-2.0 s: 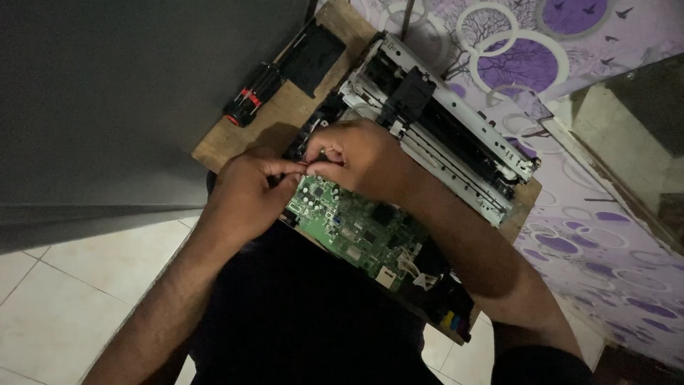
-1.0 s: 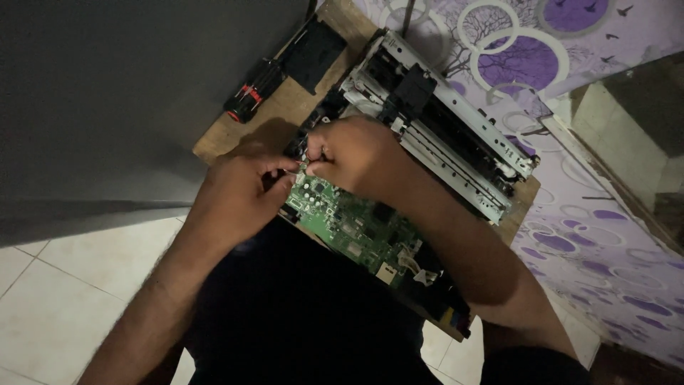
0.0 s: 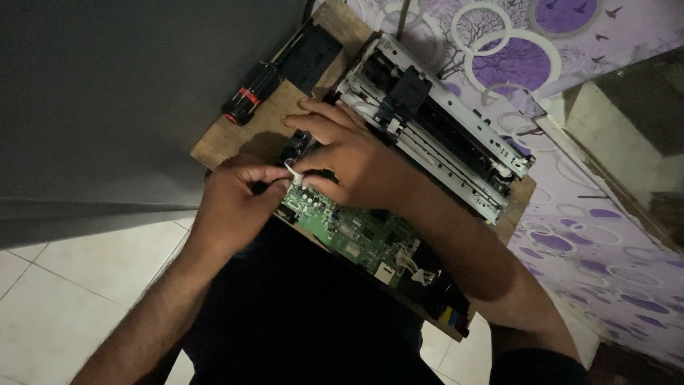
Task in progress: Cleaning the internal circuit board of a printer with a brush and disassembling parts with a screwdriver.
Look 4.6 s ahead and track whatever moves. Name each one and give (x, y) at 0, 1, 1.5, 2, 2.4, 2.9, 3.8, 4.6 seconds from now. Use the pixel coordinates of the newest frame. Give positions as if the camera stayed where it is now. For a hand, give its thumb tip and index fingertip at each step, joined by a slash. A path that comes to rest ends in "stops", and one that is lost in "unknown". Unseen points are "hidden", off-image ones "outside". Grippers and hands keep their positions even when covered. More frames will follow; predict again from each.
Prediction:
opened printer chassis with green circuit board: (398, 185) (398, 185) (398, 185) (398, 185) (398, 185) (398, 185) (398, 185) (410, 173)
left hand: (285, 184)/(289, 175) (287, 190)/(297, 185) (287, 194)/(291, 187) (294, 189)/(290, 185) (294, 191)/(288, 188) (295, 193)/(288, 191) (295, 193)/(284, 197) (263, 216)/(274, 158)
right hand: (300, 181)/(298, 170) (297, 180)/(303, 176) (300, 180)/(302, 176) (293, 178)/(303, 173) (309, 181)/(315, 178) (313, 188)/(309, 188) (315, 192)/(309, 187) (556, 292)/(540, 245)

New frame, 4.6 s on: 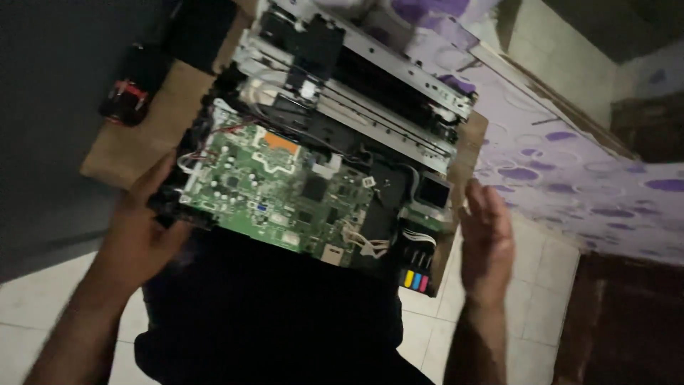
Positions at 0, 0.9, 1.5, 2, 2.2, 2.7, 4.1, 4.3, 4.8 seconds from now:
white wire bundle with plug: (370, 249) (370, 249) (370, 249) (370, 242) (380, 235) (376, 234) (348, 224) stops
left hand: (183, 223)/(174, 158) (173, 191)/(180, 148) (172, 187)/(173, 150) (170, 190)/(173, 152) (126, 210)/(128, 156) (363, 237)/(376, 218) (335, 235)/(342, 227) (345, 244)/(349, 228) (341, 237)/(349, 229)
right hand: (503, 239)/(485, 191) (496, 259)/(472, 190) (367, 283)/(374, 239) (363, 254)/(373, 242) (372, 247)/(382, 236) (366, 249)/(373, 234) (351, 242)/(350, 225) (350, 245)/(349, 227) (354, 239)/(357, 228)

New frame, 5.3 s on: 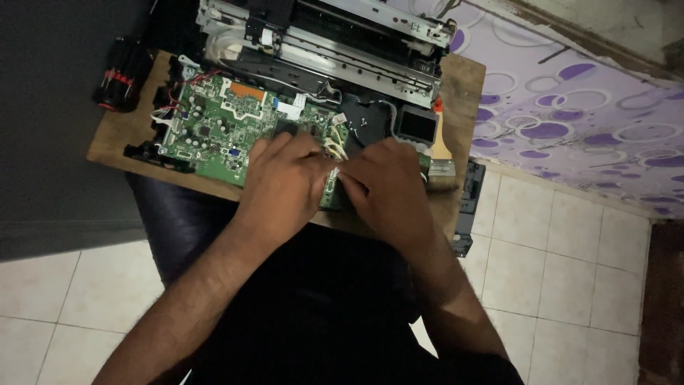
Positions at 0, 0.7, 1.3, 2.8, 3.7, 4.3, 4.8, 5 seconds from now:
white wire bundle with plug: (338, 167) (338, 164) (337, 162) (332, 162) (354, 175) (351, 173) (335, 158) (335, 158)
left hand: (329, 167)/(332, 167) (329, 172)/(332, 169) (329, 172)/(334, 165) (319, 170)/(322, 164) (331, 182)/(333, 170) (325, 182)/(328, 171) (320, 161)/(330, 142) (325, 160)/(328, 146)
right hand: (337, 178)/(339, 172) (337, 178)/(345, 177) (336, 177)/(341, 172) (337, 182)/(335, 176) (371, 179)/(372, 158) (363, 183)/(366, 161) (344, 175)/(350, 161) (345, 172)/(349, 167)

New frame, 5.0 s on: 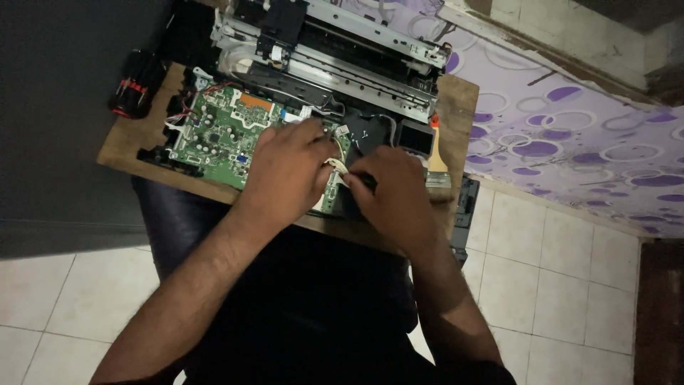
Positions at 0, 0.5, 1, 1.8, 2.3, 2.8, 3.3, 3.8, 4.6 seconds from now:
white wire bundle with plug: (339, 167) (359, 156) (371, 152) (339, 173) (331, 173) (331, 175) stops
left hand: (329, 169)/(332, 155) (337, 169)/(350, 145) (333, 168)/(340, 166) (318, 166)/(322, 155) (323, 187)/(326, 169) (328, 183)/(331, 177) (327, 183)/(332, 176) (326, 182)/(331, 176) (323, 185)/(326, 178)
right hand: (348, 181)/(352, 176) (375, 170)/(371, 167) (383, 171)/(375, 148) (347, 171)/(344, 163) (336, 175)/(338, 174) (335, 174)/(336, 178) stops

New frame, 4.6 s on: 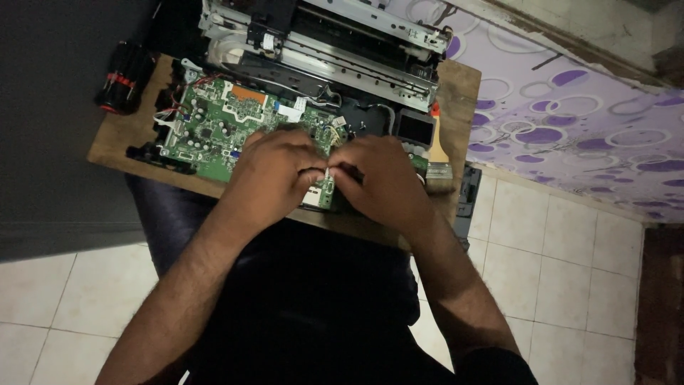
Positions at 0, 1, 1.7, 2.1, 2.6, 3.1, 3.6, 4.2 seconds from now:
white wire bundle with plug: (327, 171) (328, 171) (351, 181) stops
yellow wire bundle with plug: (335, 137) (335, 137) (335, 137) (335, 137) (350, 133) (355, 137) (358, 120) (352, 118)
left hand: (322, 179)/(325, 172) (319, 176)/(317, 177) (326, 173)/(331, 170) (324, 177)/(331, 173) (322, 170)/(333, 164) (334, 154)/(338, 110) (350, 149)/(351, 139) (350, 151)/(356, 134)
right hand: (332, 173)/(333, 172) (331, 172)/(332, 174) (384, 170)/(385, 155) (377, 164)/(376, 146) (352, 162)/(357, 155) (358, 163)/(366, 160) (359, 156)/(360, 149) (373, 149)/(359, 144)

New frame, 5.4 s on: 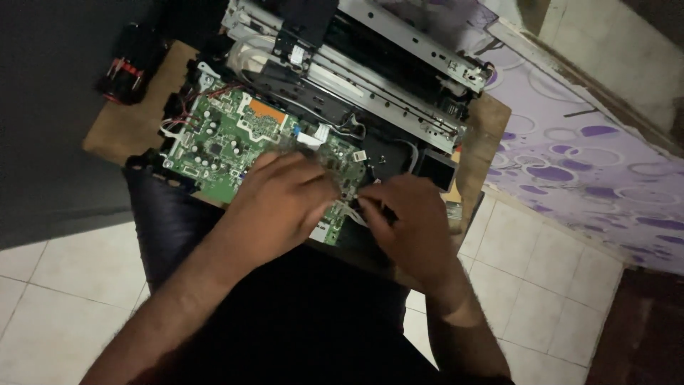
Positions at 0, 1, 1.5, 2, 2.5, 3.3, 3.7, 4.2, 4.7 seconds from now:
yellow wire bundle with plug: (349, 200) (337, 196) (339, 199) (341, 198) (345, 196) (340, 203) (333, 200) stops
left hand: (327, 201)/(334, 197) (321, 200)/(319, 205) (331, 205)/(328, 203) (329, 205)/(324, 201) (346, 195)/(351, 165) (341, 207)/(353, 170) (327, 199)/(348, 154) (299, 191)/(306, 157) (303, 193)/(310, 160)
right hand: (361, 200)/(357, 193) (345, 195)/(352, 198) (348, 201)/(357, 207) (356, 203)/(354, 198) (347, 205)/(346, 183) (352, 212)/(354, 201) (348, 208)/(350, 204) stops

